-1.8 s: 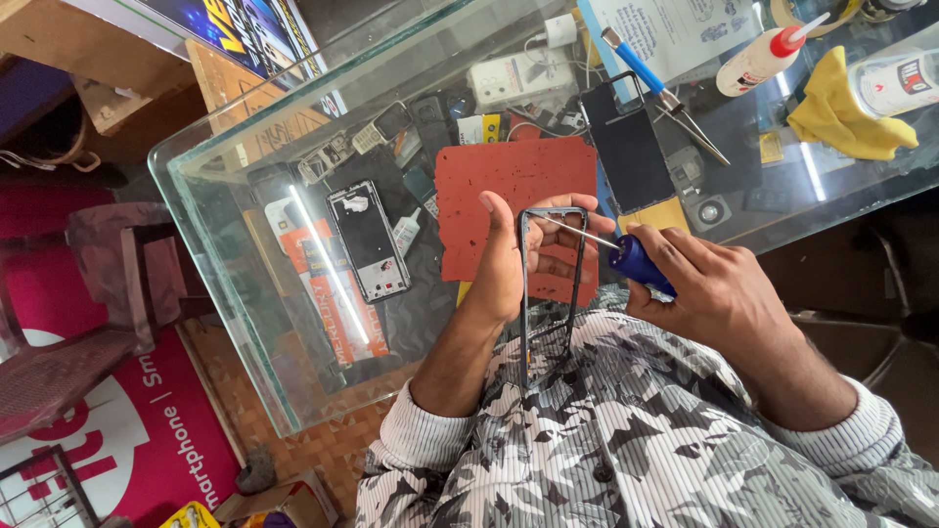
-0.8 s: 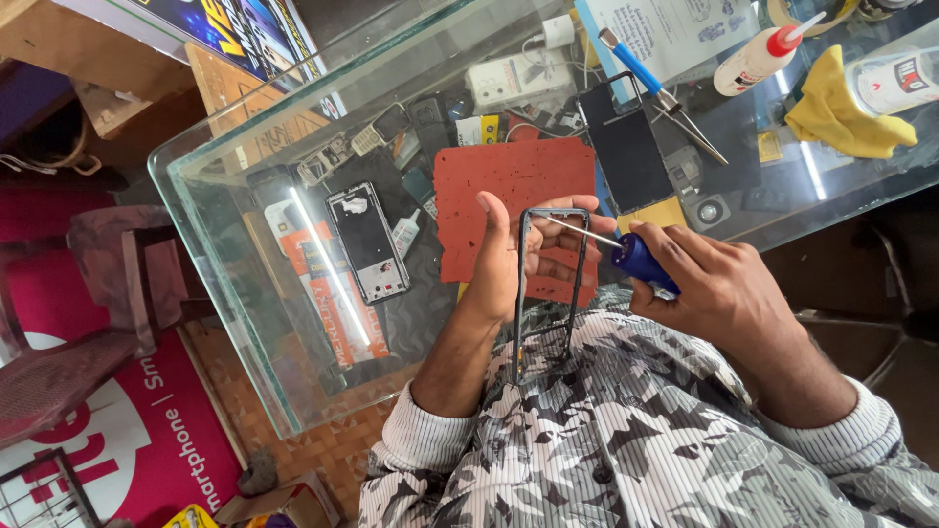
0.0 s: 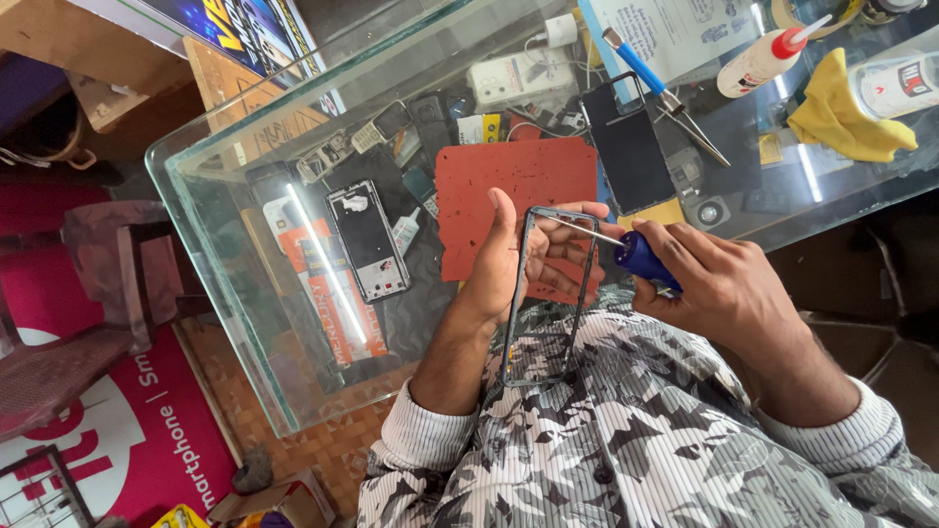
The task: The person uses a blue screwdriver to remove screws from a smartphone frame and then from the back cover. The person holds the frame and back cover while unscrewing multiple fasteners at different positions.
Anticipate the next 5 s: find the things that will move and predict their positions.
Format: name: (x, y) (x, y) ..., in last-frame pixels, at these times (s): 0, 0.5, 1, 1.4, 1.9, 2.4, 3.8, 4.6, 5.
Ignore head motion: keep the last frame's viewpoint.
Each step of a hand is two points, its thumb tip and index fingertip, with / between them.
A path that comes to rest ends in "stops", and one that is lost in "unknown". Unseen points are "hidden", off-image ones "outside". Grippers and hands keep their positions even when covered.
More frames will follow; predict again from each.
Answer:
hollow dark smartphone frame: (549, 296) (547, 295) (532, 278) (479, 236) stops
blue electric screwdriver: (641, 257) (641, 254) (656, 240) (611, 245) (529, 285) (501, 334) (516, 351) (507, 349) (484, 363)
metal tweezers: (698, 136) (698, 136) (698, 136) (698, 136) (698, 136) (701, 154) (611, 210) (581, 203) (552, 211)
blue pen-shaped tool with silver ends: (641, 69) (641, 69) (641, 69) (641, 69) (641, 69) (664, 87) (650, 110) stops
left hand: (489, 191)/(602, 210) (488, 189)/(600, 210) (509, 197)/(566, 206) (480, 199)/(449, 164) (488, 211)/(520, 206) (531, 222)/(556, 237) (578, 251)/(570, 274) (542, 247)/(557, 283) (507, 258)/(521, 295)
right hand: (651, 275)/(646, 221) (646, 272)/(643, 220) (652, 264)/(654, 203) (603, 268)/(599, 213) (636, 205)/(641, 201) (704, 162)/(716, 145) (621, 214)/(610, 226) (584, 202)/(579, 214) (551, 211)/(545, 219)

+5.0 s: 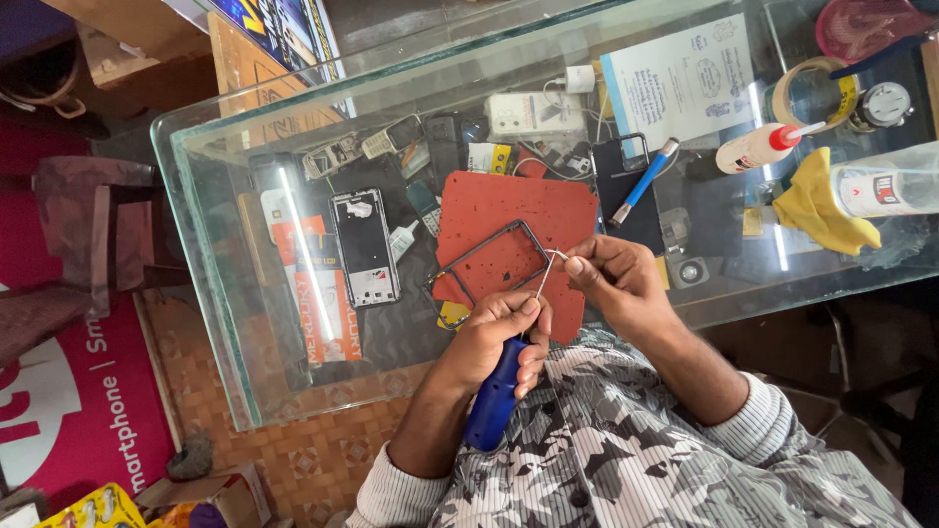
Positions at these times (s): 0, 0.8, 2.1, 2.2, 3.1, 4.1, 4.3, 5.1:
hollow dark smartphone frame: (489, 271) (489, 271) (489, 271) (509, 268) (530, 264) (442, 269) (457, 265) (501, 270)
blue electric screwdriver: (499, 384) (498, 345) (574, 287) (608, 284) (579, 304) (602, 340) (604, 338) (606, 329)
metal tweezers: (565, 258) (629, 243) (718, 215) stops
left hand: (531, 297)/(538, 330) (512, 263)/(521, 289) (539, 262)/(540, 231) (535, 276)/(481, 218) (529, 280)/(545, 239) (427, 303)/(516, 258) (441, 301)/(529, 255) (488, 319)/(553, 249)
right hand: (570, 261)/(561, 267) (643, 238)/(638, 233) (563, 314)/(564, 285) (600, 294)/(591, 277) (581, 314)/(573, 274) (597, 359)/(605, 306) (597, 357)/(607, 303) (597, 350)/(607, 294)

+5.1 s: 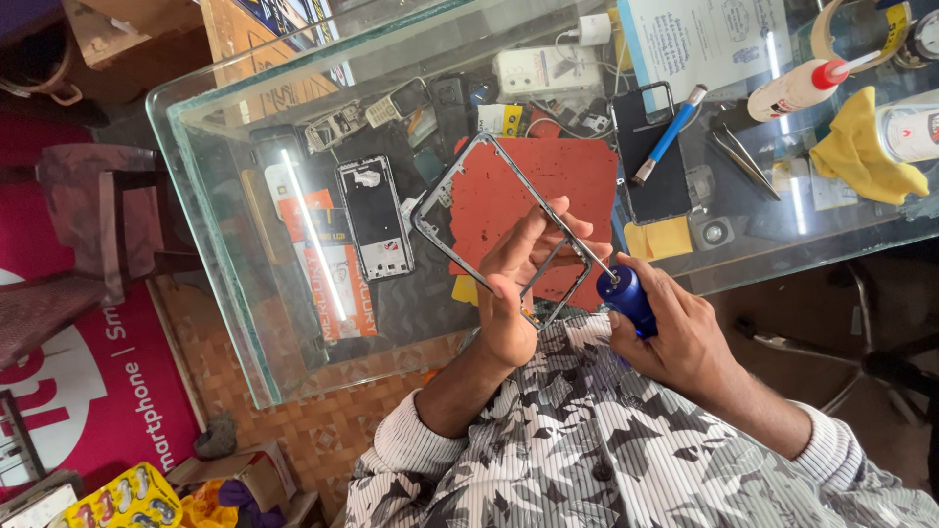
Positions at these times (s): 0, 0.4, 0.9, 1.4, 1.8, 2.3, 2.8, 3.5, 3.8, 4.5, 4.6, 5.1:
hollow dark smartphone frame: (502, 227) (522, 233) (452, 200) (447, 204) (448, 203) (452, 213) (465, 208) (475, 206) (477, 206) (443, 202) (447, 201) (480, 205)
blue electric screwdriver: (624, 293) (626, 293) (608, 328) (601, 324) (601, 326) (601, 327) (602, 326) (602, 323) (599, 323) (606, 324) (605, 324) (598, 323)
left hand: (489, 283)/(562, 201) (508, 296)/(572, 211) (393, 251)/(519, 178) (391, 266)/(516, 179) (389, 265)/(519, 178) (395, 274)/(520, 185) (405, 275)/(538, 184) (407, 290)/(550, 181) (406, 291)/(549, 186) (378, 286)/(515, 176) (382, 284)/(519, 178) (416, 262)/(549, 193)
right hand: (615, 317)/(624, 253) (615, 316)/(627, 254) (611, 349)/(606, 286) (607, 344)/(602, 283) (605, 344)/(599, 284) (604, 347)/(600, 286) (603, 347)/(603, 287) (601, 344)/(605, 281) (600, 346)/(602, 281) (608, 344)/(608, 284) (606, 345)/(607, 285) (600, 343)/(603, 280)

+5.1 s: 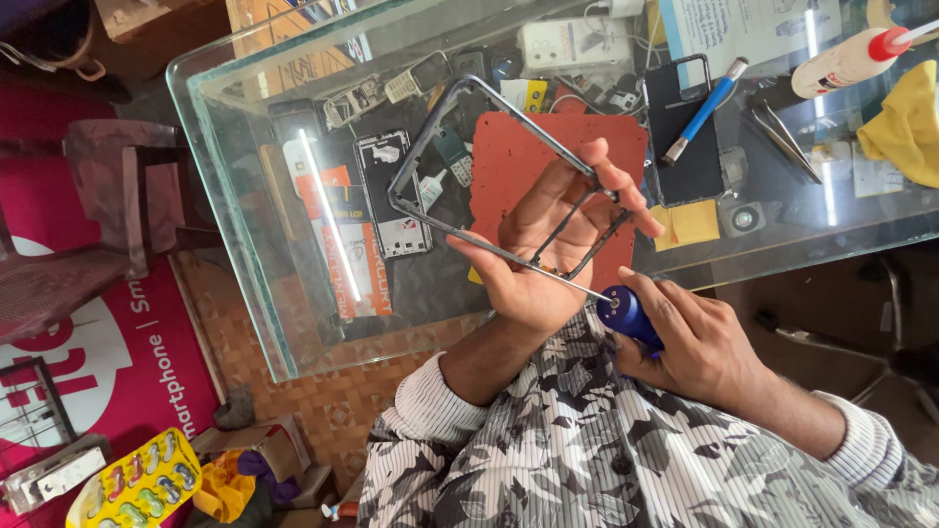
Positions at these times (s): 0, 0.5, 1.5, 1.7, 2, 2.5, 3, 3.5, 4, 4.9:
hollow dark smartphone frame: (508, 179) (518, 191) (553, 141) (552, 129) (534, 132) (433, 151) (402, 195) stops
blue electric screwdriver: (625, 312) (620, 315) (762, 163) (723, 112) (746, 94) (716, 166) (721, 161) (733, 152) (663, 217) (637, 292)
black phone back cover: (682, 131) (682, 131) (682, 131) (682, 131) (702, 118) (702, 118) (708, 120) (700, 123) (580, 147) (477, 131)
blue pen-shaped tool with silver ends: (704, 111) (704, 111) (704, 111) (704, 111) (757, 65) (802, 89) stops
left hand: (435, 240)/(584, 168) (451, 241)/(599, 177) (488, 155)/(491, 148) (511, 164)/(481, 146) (465, 167)/(457, 150) (389, 198)/(376, 188) (427, 204)/(419, 212) (603, 210)/(616, 179) (520, 146)/(609, 129) (394, 195)/(514, 98)
right hand: (625, 334)/(633, 267) (619, 338)/(627, 270) (711, 174)/(775, 146) (684, 128)/(751, 101) (733, 118)/(781, 75) (686, 190)/(750, 144) (687, 193)/(762, 142) (688, 192)/(751, 146) (638, 245)/(664, 181) (632, 320)/(636, 261)

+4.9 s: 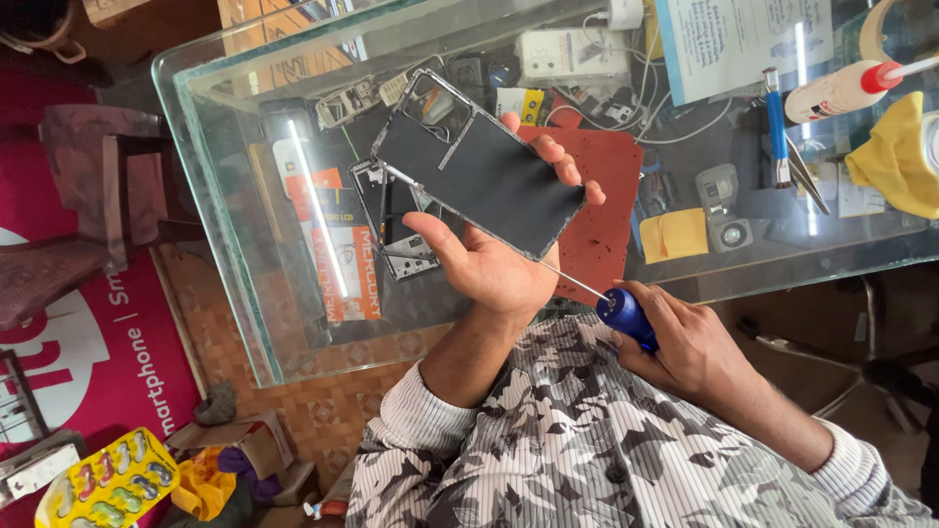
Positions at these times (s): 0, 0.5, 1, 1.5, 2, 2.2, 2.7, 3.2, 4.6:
black phone back cover: (478, 164) (480, 180) (470, 186) stops
left hand: (398, 222)/(515, 136) (402, 232)/(513, 143) (398, 242)/(502, 148) (398, 241)/(504, 147) (398, 239)/(504, 157) (400, 237)/(502, 147) (398, 237)/(506, 157) stops

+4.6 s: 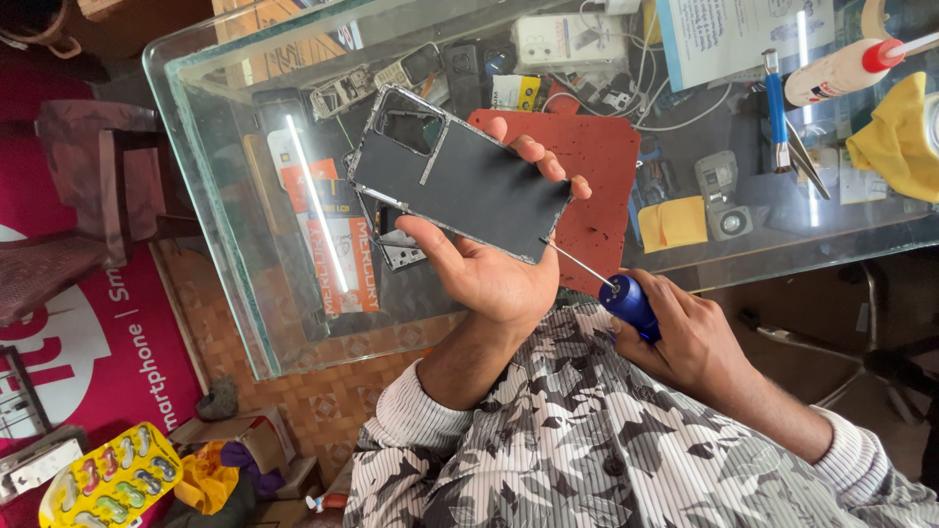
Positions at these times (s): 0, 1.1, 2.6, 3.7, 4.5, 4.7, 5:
left hand: (393, 223)/(502, 142) (395, 223)/(501, 144) (392, 214)/(506, 143) (395, 217)/(511, 149) (396, 215)/(516, 158) stops

